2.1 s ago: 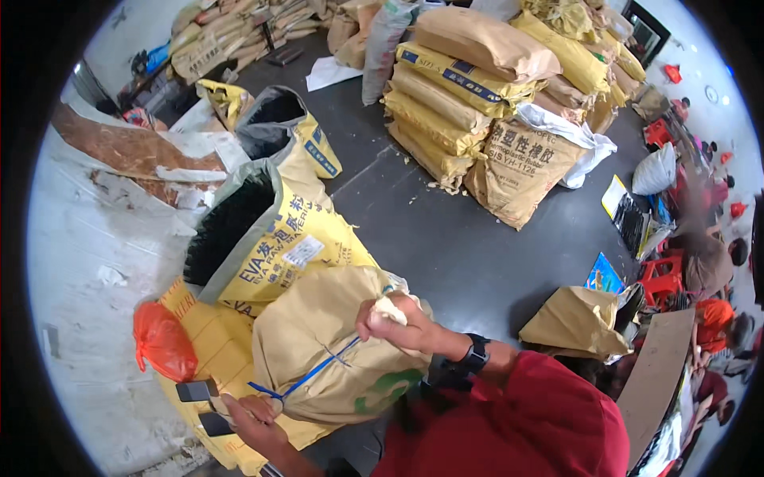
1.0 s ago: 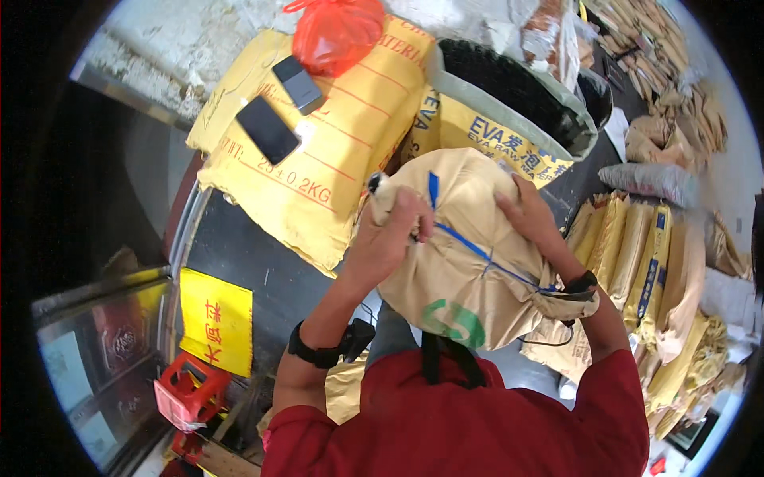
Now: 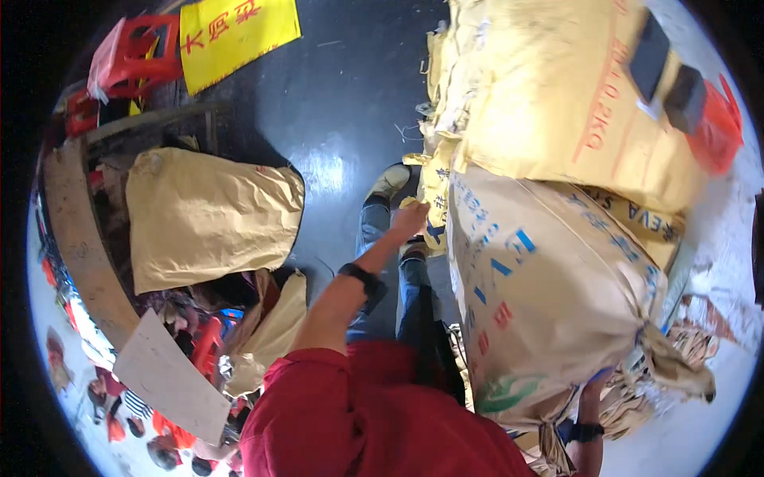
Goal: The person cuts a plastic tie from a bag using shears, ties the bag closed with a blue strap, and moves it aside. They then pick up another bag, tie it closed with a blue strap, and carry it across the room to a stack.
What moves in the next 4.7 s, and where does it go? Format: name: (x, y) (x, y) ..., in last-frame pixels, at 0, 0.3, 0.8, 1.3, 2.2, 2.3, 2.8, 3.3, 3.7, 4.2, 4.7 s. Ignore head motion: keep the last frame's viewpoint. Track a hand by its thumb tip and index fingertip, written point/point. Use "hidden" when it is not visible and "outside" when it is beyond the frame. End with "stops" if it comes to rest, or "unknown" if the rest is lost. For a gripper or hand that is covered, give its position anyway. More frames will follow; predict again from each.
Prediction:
tan sack with green logo and blue tie: (543, 292) (558, 314) (543, 335) (541, 332) (499, 327) (494, 334) (481, 369) (491, 438) (521, 452) outside outside
left hand: (422, 216)/(423, 210) (484, 188)/(481, 190) (471, 187)/(472, 196) (467, 187)/(476, 193) (476, 187)/(482, 189) (483, 193)/(487, 193) (543, 267)/(540, 256) (557, 379)/(557, 363) (589, 426)/(588, 416) outside outside
right hand: (596, 353)/(605, 344) (598, 390)/(605, 385) (592, 394)/(592, 390) (584, 393)/(579, 389) (533, 405)/(526, 396) (524, 414)/(518, 404) (473, 432)/(473, 421) (464, 476)/(468, 469) (463, 470)/(466, 462) (455, 471)/(457, 465) outside

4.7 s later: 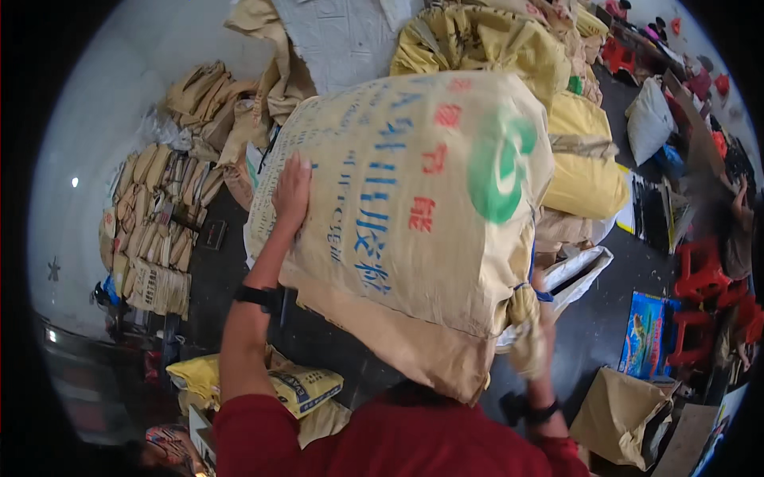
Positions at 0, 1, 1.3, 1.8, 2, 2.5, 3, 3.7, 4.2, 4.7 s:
tan sack with green logo and blue tie: (406, 197) (420, 238) (429, 223) (417, 230) (416, 229) (417, 210) (402, 216) (421, 239) (419, 237) (403, 255)
left hand: (305, 170)/(292, 157) (363, 144)/(381, 105) (407, 150)/(415, 103) (392, 142)/(406, 104) (387, 136)/(401, 98) (258, 248)/(263, 235) (239, 203)/(259, 201) (241, 216)/(258, 214) (244, 241)/(259, 232) (284, 207)/(280, 176)
right hand: (525, 315)/(538, 285) (500, 370)/(519, 359) (537, 339)/(552, 328) (563, 331)/(568, 316) (556, 378)/(563, 334) (543, 351)/(557, 322) (551, 416)/(578, 395) (501, 388)/(512, 372) (536, 361)/(539, 344) (553, 339)/(549, 309)

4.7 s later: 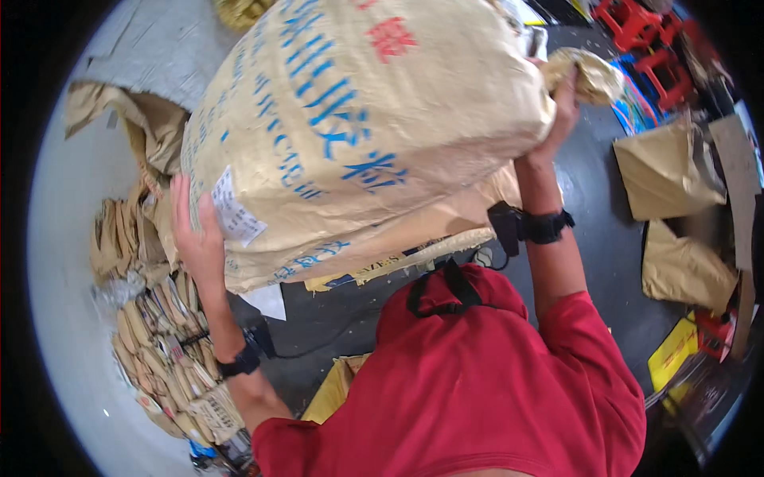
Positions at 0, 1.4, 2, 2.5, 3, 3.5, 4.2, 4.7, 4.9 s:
tan sack with green logo and blue tie: (358, 131) (295, 96) (345, 117) (355, 140) (355, 140) (355, 140) (355, 140) hidden hidden
left hand: (208, 196)/(183, 175) (208, 100)/(196, 72) (289, 47)/(281, 6) (370, 200)/(323, 114) (349, 172)/(305, 113) (521, 318)/(518, 304) (626, 260)/(610, 262) (665, 272)/(657, 264) (681, 280)/(674, 275)
right hand: (571, 74)/(539, 56) (523, 170)/(517, 154) (552, 310)/(549, 307) (497, 331)/(503, 329) (575, 333)/(578, 330) (602, 343)/(603, 343) (615, 336)/(613, 337) (659, 348)/(655, 350) (659, 362)/(655, 361)

